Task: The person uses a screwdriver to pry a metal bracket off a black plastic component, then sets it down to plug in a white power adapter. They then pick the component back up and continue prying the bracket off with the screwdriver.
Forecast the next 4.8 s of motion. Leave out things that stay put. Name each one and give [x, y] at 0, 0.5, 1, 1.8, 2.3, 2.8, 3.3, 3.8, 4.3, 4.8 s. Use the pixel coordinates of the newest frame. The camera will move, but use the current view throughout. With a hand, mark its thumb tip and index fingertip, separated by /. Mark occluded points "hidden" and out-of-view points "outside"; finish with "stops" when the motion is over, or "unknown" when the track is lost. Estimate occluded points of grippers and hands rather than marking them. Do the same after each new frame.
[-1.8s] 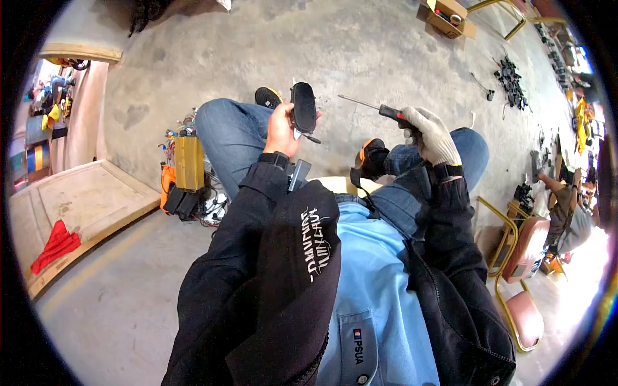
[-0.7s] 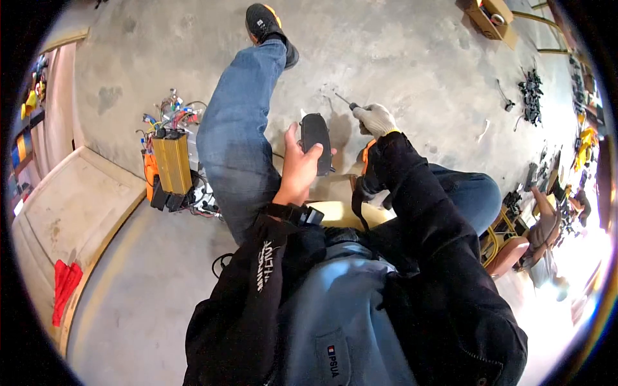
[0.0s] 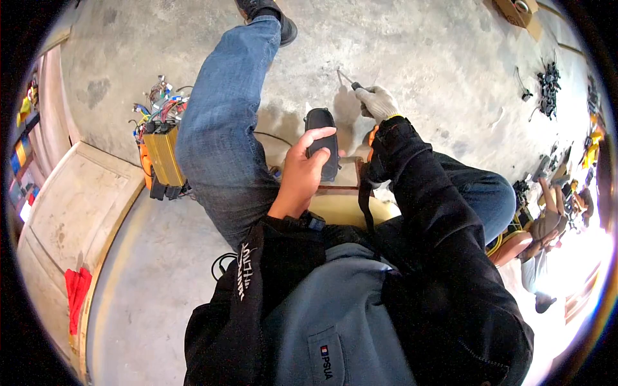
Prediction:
black oval plastic component: [322, 144] [321, 142] [321, 140] [331, 170] [321, 168] [327, 168] [329, 173] stops
black and red screwdriver: [356, 87] [359, 85] [402, 116] [407, 232] [401, 231] [403, 218] stops
left hand: [326, 149]/[334, 130] [328, 143]/[335, 128] [329, 135]/[334, 121] [338, 173]/[348, 148] [324, 170]/[334, 153] [332, 171]/[340, 157] [335, 176]/[341, 169] stops
right hand: [357, 89]/[361, 95] [362, 88]/[365, 95] [418, 132]/[418, 121] [431, 253]/[431, 224] [434, 244]/[429, 225] [441, 226]/[432, 217] [440, 224]/[432, 218] [440, 225]/[432, 216] [438, 225]/[430, 214] [439, 229]/[437, 209]

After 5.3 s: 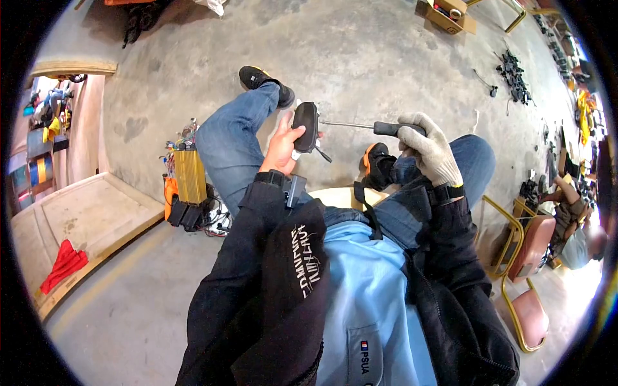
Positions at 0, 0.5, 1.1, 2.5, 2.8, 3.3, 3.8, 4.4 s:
black oval plastic component: [306, 126] [303, 124] [302, 128] [319, 134] stops
left hand: [304, 124]/[301, 107] [286, 112]/[305, 105] [280, 110]/[304, 106] [310, 124]/[318, 115] [314, 128]/[318, 113] [316, 130]/[317, 113] stops

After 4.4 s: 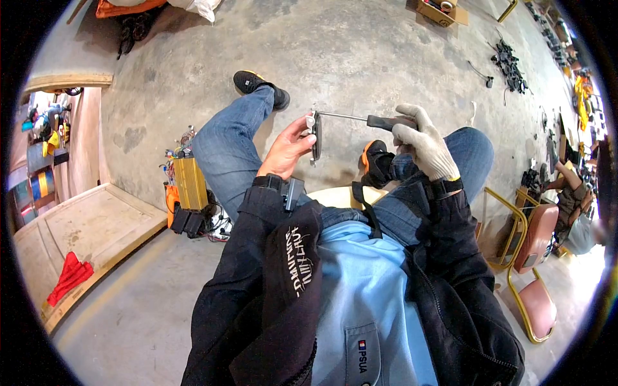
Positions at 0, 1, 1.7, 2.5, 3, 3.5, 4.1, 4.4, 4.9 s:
black oval plastic component: [317, 137] [318, 137] [317, 136] [315, 136] [290, 132] [297, 132] [300, 126] [299, 127] [300, 121]
black and red screwdriver: [368, 121] [369, 124] [367, 121] [368, 120] [357, 112] [336, 107] [332, 111] [332, 111] [340, 103]
left hand: [314, 134]/[312, 112] [314, 135]/[313, 112] [314, 134]/[312, 112] [311, 129]/[312, 114] [292, 125]/[290, 115] [302, 133]/[298, 119] [305, 129]/[299, 111] [305, 131]/[306, 116] [305, 123]/[308, 110]
right hand: [400, 117]/[399, 111] [399, 121]/[397, 119] [398, 121]/[396, 113] [397, 119]/[392, 120] [378, 108]/[378, 114] [339, 102]/[344, 110] [333, 107]/[341, 114] [334, 107]/[341, 112] [351, 101]/[354, 103]

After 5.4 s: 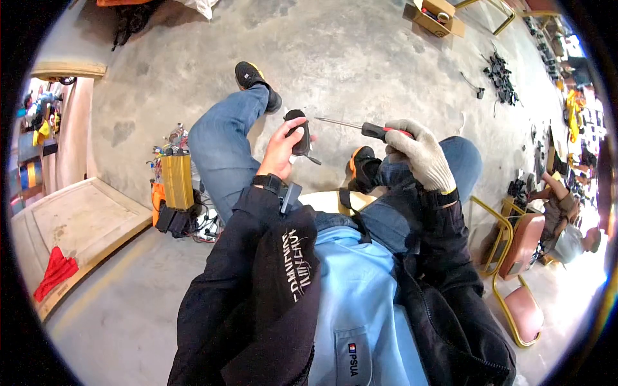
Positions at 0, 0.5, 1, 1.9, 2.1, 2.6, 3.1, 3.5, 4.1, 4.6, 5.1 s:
black oval plastic component: [297, 132] [302, 139] stops
black and red screwdriver: [364, 128] [362, 143] [360, 145] [361, 143] [362, 144] [362, 143] [361, 144] [360, 142] [369, 130] [363, 125] [361, 127]
left hand: [301, 127]/[305, 119] [308, 135]/[311, 128] [306, 135]/[309, 131] [305, 133]/[310, 137] [306, 134]/[310, 138] [308, 135]/[310, 139] [308, 135]/[311, 139] [307, 135]/[309, 141] [306, 139]/[296, 113] [309, 147]/[304, 127] [309, 145]/[304, 126]
right hand: [393, 131]/[388, 129] [392, 143]/[386, 141] [389, 144]/[384, 142] [388, 148]/[384, 137] [389, 148]/[385, 136] [390, 148]/[385, 134] [388, 148]/[384, 135] [386, 143]/[385, 128] [397, 133]/[397, 120] [387, 123]/[389, 108] [383, 126]/[386, 109]

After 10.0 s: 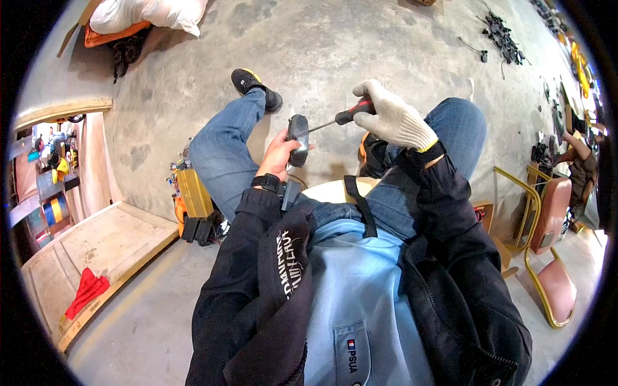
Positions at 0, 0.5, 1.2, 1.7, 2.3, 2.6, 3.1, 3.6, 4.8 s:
black oval plastic component: [298, 141] [298, 141] [297, 139] [292, 138] [291, 132] [287, 131] [285, 125] [287, 125] [290, 135]
black and red screwdriver: [342, 118] [342, 119] [340, 117] [331, 98] [316, 91] [314, 96] [315, 96] [319, 85] [344, 124]
left hand: [299, 142]/[302, 127] [299, 143]/[302, 126] [297, 141]/[300, 125] [292, 137]/[293, 128] [291, 132]/[287, 121] [289, 131]/[285, 120] [289, 127]/[292, 113] [290, 120]/[296, 118] [287, 129]/[294, 119]
right hand: [357, 111]/[361, 87] [357, 112]/[363, 93] [356, 108]/[363, 102] [341, 91]/[351, 89] [314, 84]/[328, 86] [313, 91]/[324, 92] [316, 93]/[326, 93] [329, 76]/[336, 80] [369, 115]/[369, 116]

